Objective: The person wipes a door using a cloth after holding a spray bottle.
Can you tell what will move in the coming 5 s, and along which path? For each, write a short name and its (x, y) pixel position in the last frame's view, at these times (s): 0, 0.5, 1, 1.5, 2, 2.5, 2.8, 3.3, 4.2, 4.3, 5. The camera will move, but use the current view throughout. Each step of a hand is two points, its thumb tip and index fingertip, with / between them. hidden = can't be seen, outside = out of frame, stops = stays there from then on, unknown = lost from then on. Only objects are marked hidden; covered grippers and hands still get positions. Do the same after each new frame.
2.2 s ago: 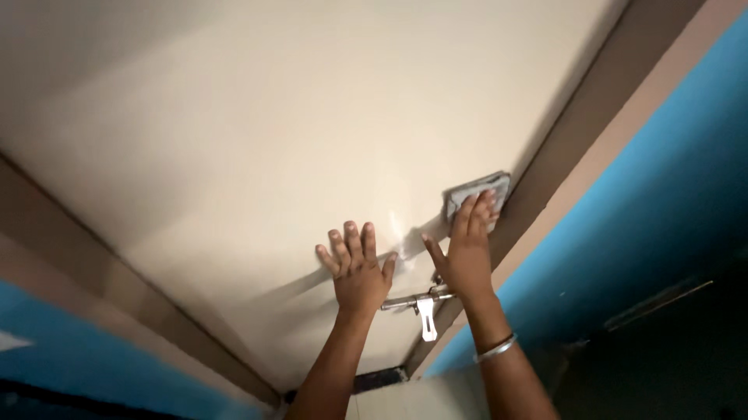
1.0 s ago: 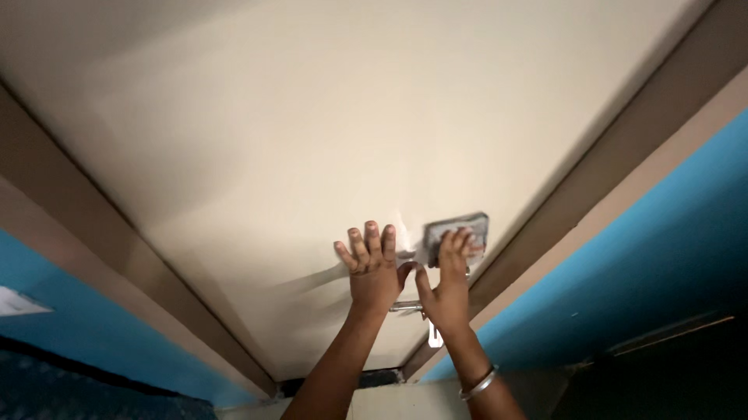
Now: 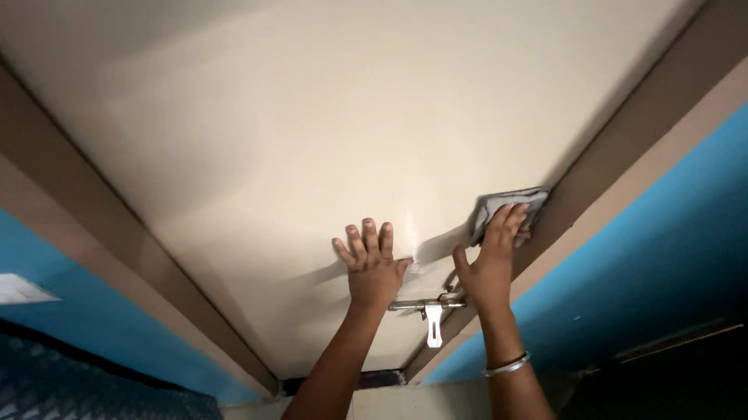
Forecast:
folded grey cloth: (508, 215) (499, 233) (476, 246) (443, 235) (470, 208) (506, 216) (497, 228) (486, 240) (451, 226) (459, 216) (495, 205)
right hand: (457, 245)/(507, 203) (450, 262)/(499, 222) (424, 271)/(472, 234) (403, 273)/(433, 227) (425, 248)/(461, 197) (454, 249)/(502, 201) (446, 259)/(495, 216) (440, 265)/(486, 226) (417, 270)/(432, 223) (429, 260)/(442, 214) (455, 242)/(487, 194)

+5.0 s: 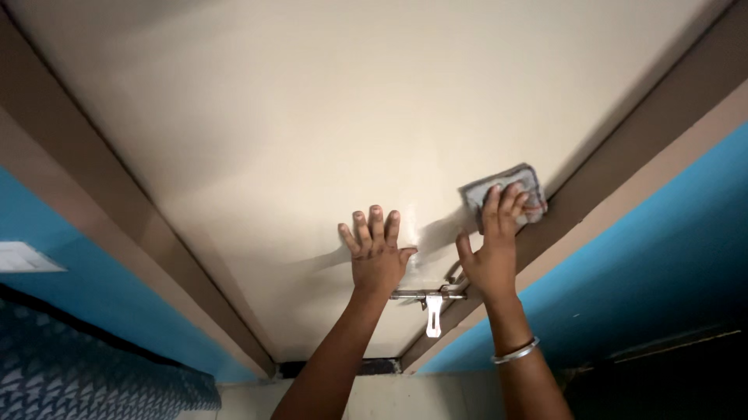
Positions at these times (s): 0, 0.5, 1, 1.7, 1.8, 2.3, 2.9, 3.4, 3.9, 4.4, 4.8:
folded grey cloth: (504, 197) (495, 230) (445, 234) (482, 208) (485, 211) (480, 234) (439, 232) (453, 211) (494, 212) (476, 234) (450, 242)
right hand: (460, 233)/(496, 186) (448, 256)/(493, 218) (407, 266)/(435, 226) (441, 238)/(473, 197) (443, 242)/(478, 199) (435, 259)/(478, 221) (405, 265)/(426, 225) (419, 246)/(449, 200) (452, 245)/(495, 199) (428, 257)/(481, 219) (405, 267)/(451, 227)

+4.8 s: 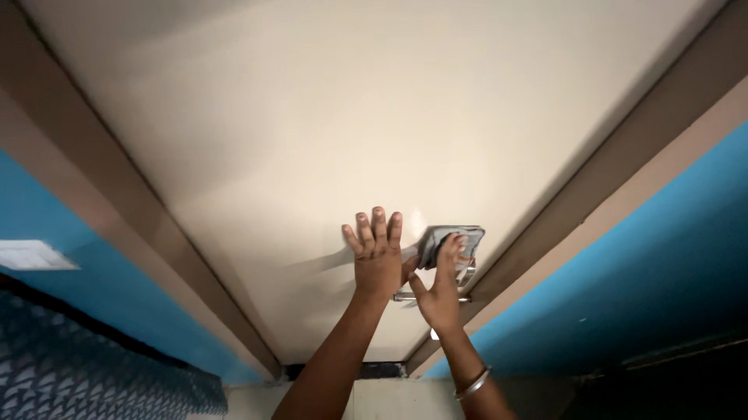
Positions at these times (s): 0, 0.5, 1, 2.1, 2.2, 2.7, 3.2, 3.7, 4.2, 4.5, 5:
folded grey cloth: (452, 247) (446, 230) (482, 228) (418, 230) (403, 231) (397, 227) (352, 211) (375, 231) (318, 230) (299, 204) (340, 198)
left hand: (418, 254)/(396, 212) (416, 247)/(399, 215) (416, 254)/(399, 217) (418, 264)/(422, 237) (418, 277)/(409, 240) (430, 271)/(395, 226) (406, 240)/(377, 201) (392, 269)/(404, 229) (350, 262)/(336, 223) (349, 233)/(318, 192) (374, 237)/(372, 192)
right hand: (409, 272)/(454, 233) (405, 266)/(433, 222) (437, 252)/(477, 213) (419, 256)/(425, 222) (411, 252)/(412, 222) (418, 240)/(424, 215) (411, 253)/(430, 206) (413, 260)/(432, 211) stops

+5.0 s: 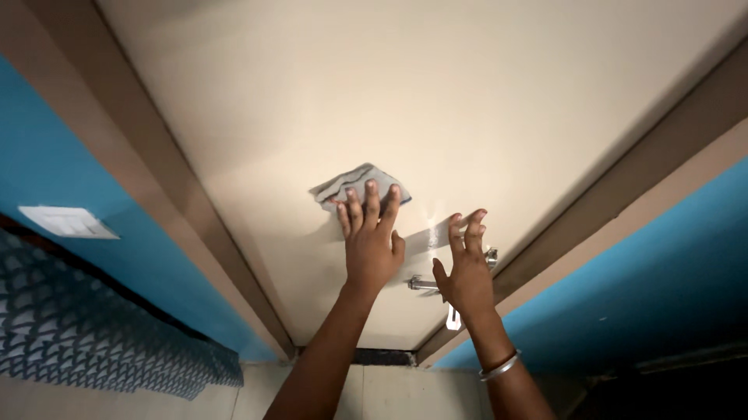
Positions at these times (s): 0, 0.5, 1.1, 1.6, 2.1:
folded grey cloth: (360, 191) (348, 210) (357, 180) (353, 217) (327, 192)
left hand: (393, 233)/(394, 187) (372, 251)/(373, 208) (399, 225)/(390, 173) (374, 254)/(377, 214) (381, 223)/(348, 178)

